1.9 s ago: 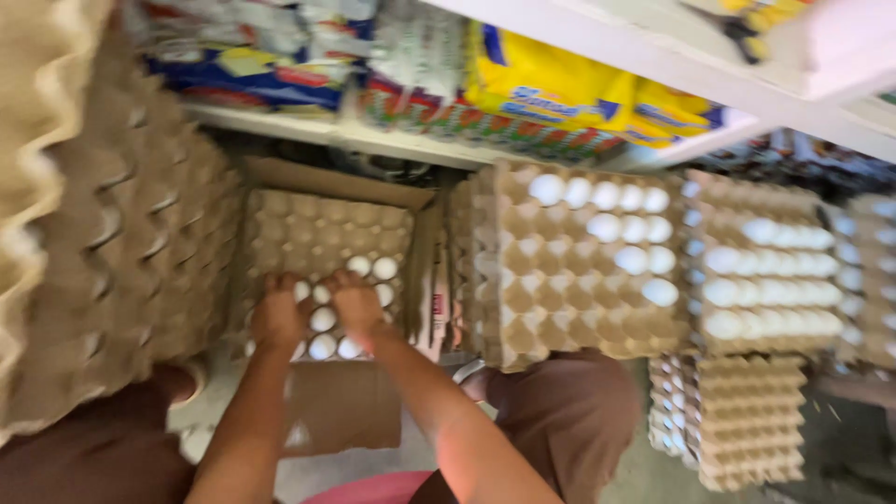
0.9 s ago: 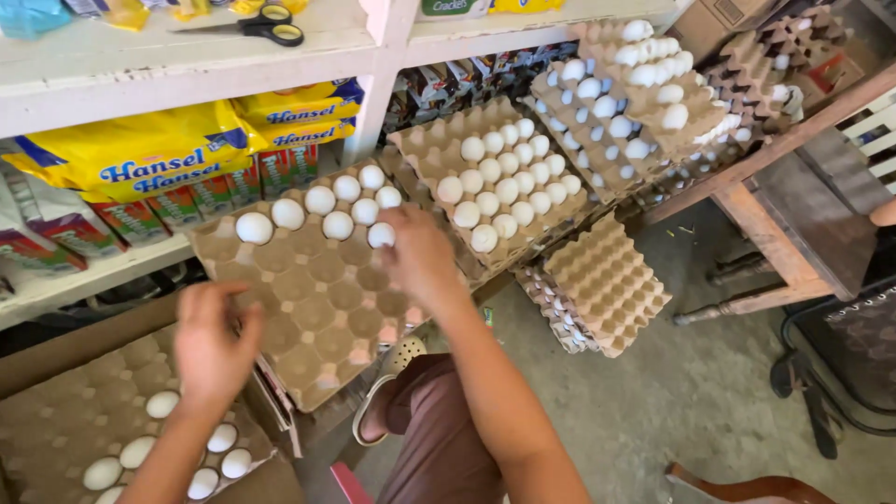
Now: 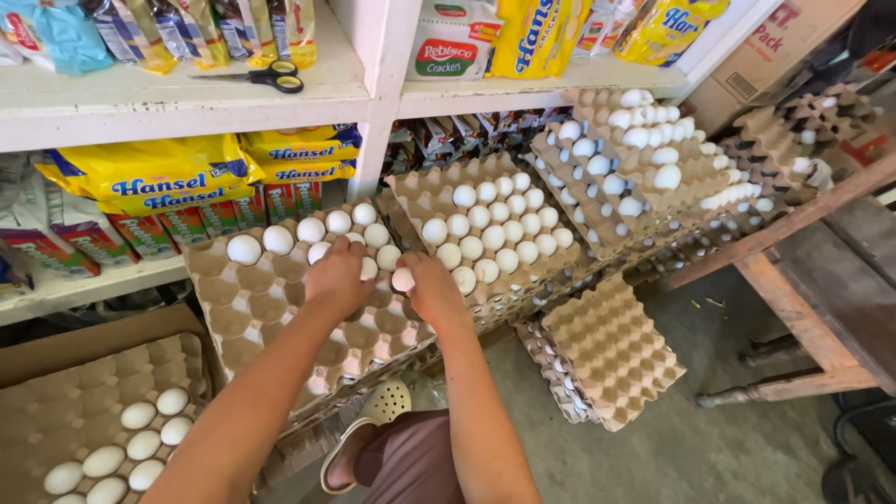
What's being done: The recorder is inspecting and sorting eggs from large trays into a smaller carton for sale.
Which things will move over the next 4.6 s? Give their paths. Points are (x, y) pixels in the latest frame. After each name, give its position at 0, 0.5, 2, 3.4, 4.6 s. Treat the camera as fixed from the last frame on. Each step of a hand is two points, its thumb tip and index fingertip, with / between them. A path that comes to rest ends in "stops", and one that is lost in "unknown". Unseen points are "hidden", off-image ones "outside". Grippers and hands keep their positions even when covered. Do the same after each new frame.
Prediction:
white egg: (365, 267) (267, 256) (56, 395) (56, 405) (53, 413)
white egg: (403, 279) (335, 232) (152, 336) (147, 341) (161, 346)
left hand: (371, 284)/(358, 256) (246, 260)/(263, 244) (28, 400)/(62, 365) (39, 392)/(67, 371) (53, 394)/(77, 381)
right hand: (413, 289)/(399, 269) (340, 246)/(336, 219) (131, 332)/(100, 319) (137, 357)/(109, 333) (149, 347)/(109, 336)

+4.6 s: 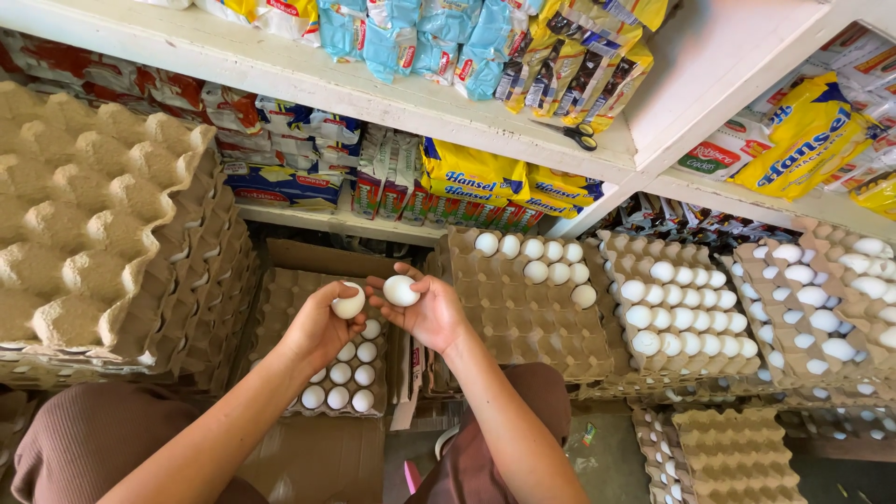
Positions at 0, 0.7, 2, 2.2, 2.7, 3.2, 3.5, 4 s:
white egg: (347, 300) (349, 308) (346, 312) (339, 316) (329, 317) (279, 315) (294, 311) (295, 304)
white egg: (400, 290) (400, 292) (401, 300) (394, 299) (383, 305) (346, 334) (351, 342) (322, 310)
left hand: (350, 288)/(358, 287) (348, 277)/(353, 289) (343, 291)/(357, 291) (340, 290)/(350, 299) (321, 282)/(340, 301) (291, 309)/(281, 301) (304, 312)/(289, 300) (302, 311)/(291, 295)
right hand: (415, 285)/(395, 267) (405, 285)/(401, 279) (405, 276)/(388, 287) (396, 283)/(387, 283) (381, 301)/(375, 289) (346, 327)/(342, 322) (340, 344)/(356, 334) (317, 318)/(326, 299)

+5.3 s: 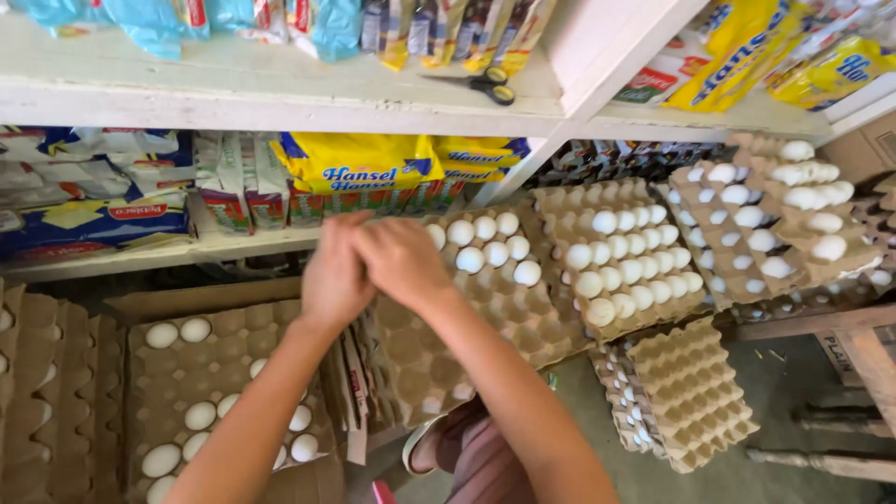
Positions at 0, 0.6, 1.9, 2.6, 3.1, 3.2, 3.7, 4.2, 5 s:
white egg: hidden (390, 224) (261, 307) (246, 334) (240, 338) (234, 338) (227, 344) (222, 355) (254, 328)
white egg: (433, 237) (421, 233) (316, 310) (334, 317) (330, 308) (334, 307) (341, 303) (343, 303) (328, 307)
left hand: (373, 261)/(358, 219) (398, 240)/(379, 207) (231, 306)/(259, 292) (238, 310)/(252, 309) (232, 320)/(244, 311) (230, 316)/(243, 304) (219, 314)/(244, 316) (211, 317)/(228, 328) (227, 315)/(258, 285)
right hand: (367, 252)/(359, 241) (428, 249)/(419, 219) (343, 293)/(311, 282) (351, 286)/(327, 306) (352, 273)/(312, 286) (354, 272)/(317, 292) (357, 277)/(327, 297) (357, 268)/(321, 307) (350, 302)/(313, 277)

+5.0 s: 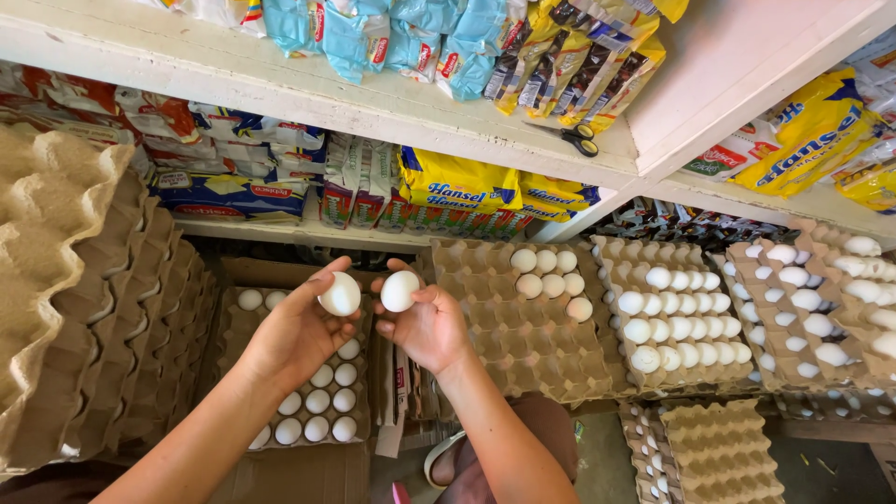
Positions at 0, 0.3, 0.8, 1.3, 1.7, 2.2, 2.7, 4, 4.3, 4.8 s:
white egg: (339, 294) (330, 304) (328, 315) (292, 310) (292, 335) (308, 307) stops
white egg: (400, 291) (400, 298) (391, 308) (370, 303) (351, 328) (327, 311) stops
white egg: hidden hidden hidden hidden hidden hidden hidden (511, 261) (509, 266) (441, 241)
white egg: (529, 286) (529, 286) (529, 286) (529, 286) (529, 286) (529, 286) (529, 286) (536, 296) (533, 297) (520, 269)
left hand: (323, 277)/(346, 262) (311, 288)/(344, 265) (308, 295)/(331, 279) (279, 302)/(289, 294) (294, 324)/(289, 329) (311, 331)/(307, 309) (310, 334)/(304, 314) (507, 275)/(519, 257) (506, 277)/(506, 253) (429, 237)/(440, 241)
right hand: (419, 292)/(392, 265) (417, 305)/(396, 273) (410, 313)/(389, 283) (385, 305)/(376, 286) (345, 335)/(354, 327) (330, 335)/(333, 308) (336, 332)/(332, 314) (523, 309)/(521, 278) (517, 313)/(520, 280) (514, 273)/(522, 253)

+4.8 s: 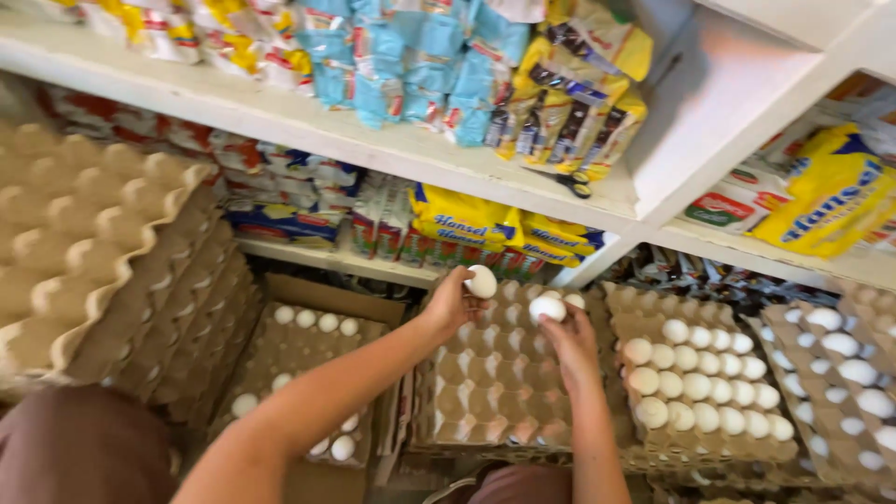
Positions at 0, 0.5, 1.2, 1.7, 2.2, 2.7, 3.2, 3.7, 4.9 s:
white egg: (480, 281) (377, 326) (387, 340) (370, 343) (366, 343) (372, 344) (368, 351) stops
white egg: (546, 309) (448, 348) (421, 345) (428, 344) (428, 343) (420, 348) (433, 355) (427, 350) (423, 350)
left hand: (470, 275)/(480, 282) (365, 317)/(389, 318) (376, 327)/(391, 336) (363, 320)/(379, 327) (371, 325)/(375, 321) (369, 327)/(382, 324) (375, 335)/(374, 333) (367, 327)/(381, 329) (363, 319)/(378, 331)
right hand: (545, 318)/(556, 302) (471, 345)/(448, 338) (439, 339)/(420, 332) (444, 329)/(423, 337) (442, 333)/(429, 336) (436, 338)/(422, 329) (438, 343)/(434, 342) (437, 334)/(421, 328) (430, 341)/(419, 334)

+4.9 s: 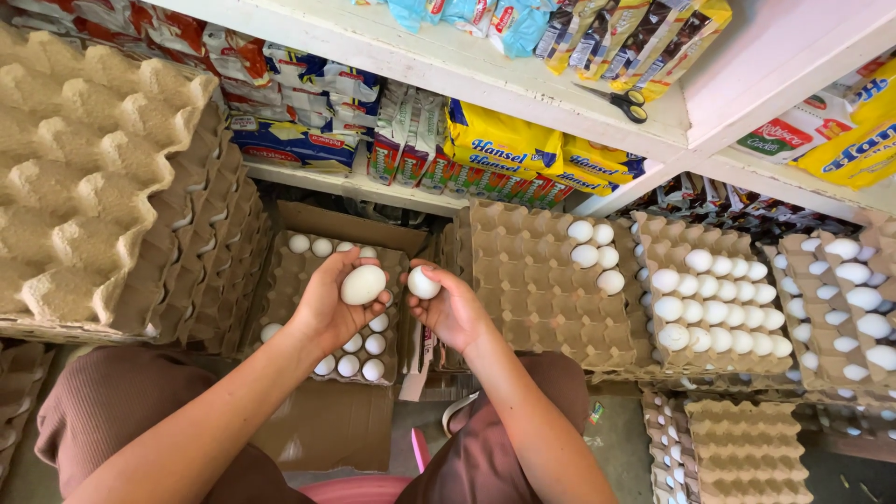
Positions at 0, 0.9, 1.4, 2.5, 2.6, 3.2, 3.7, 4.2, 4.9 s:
white egg: (363, 284) (360, 289) (359, 287) (377, 289) (379, 290) (381, 294) (398, 290) (410, 311) (410, 311)
white egg: (424, 281) (425, 288) (422, 292) (397, 276) (394, 271) (385, 278) stops
white egg: (584, 255) (584, 255) (584, 255) (584, 255) (584, 255) (584, 255) (584, 255) (584, 255) (582, 276)
white egg: (610, 281) (610, 281) (610, 281) (610, 281) (610, 281) (610, 281) (610, 281) (620, 312) (606, 302)
left hand: (353, 251)/(372, 263) (363, 272)/(367, 275) (359, 276)/(371, 269) (390, 305)/(377, 284) (389, 307)/(377, 285) (376, 312)/(381, 293) (400, 279)/(397, 266) (580, 308)/(588, 284) (582, 294)/(575, 264)
right hand: (429, 271)/(416, 263) (416, 288)/(422, 272) (409, 308)/(430, 276) (389, 283)/(409, 275) (386, 281)/(405, 271) (396, 277)/(401, 273) (440, 238)/(447, 231) (612, 323)/(623, 299) (586, 302)/(610, 292)

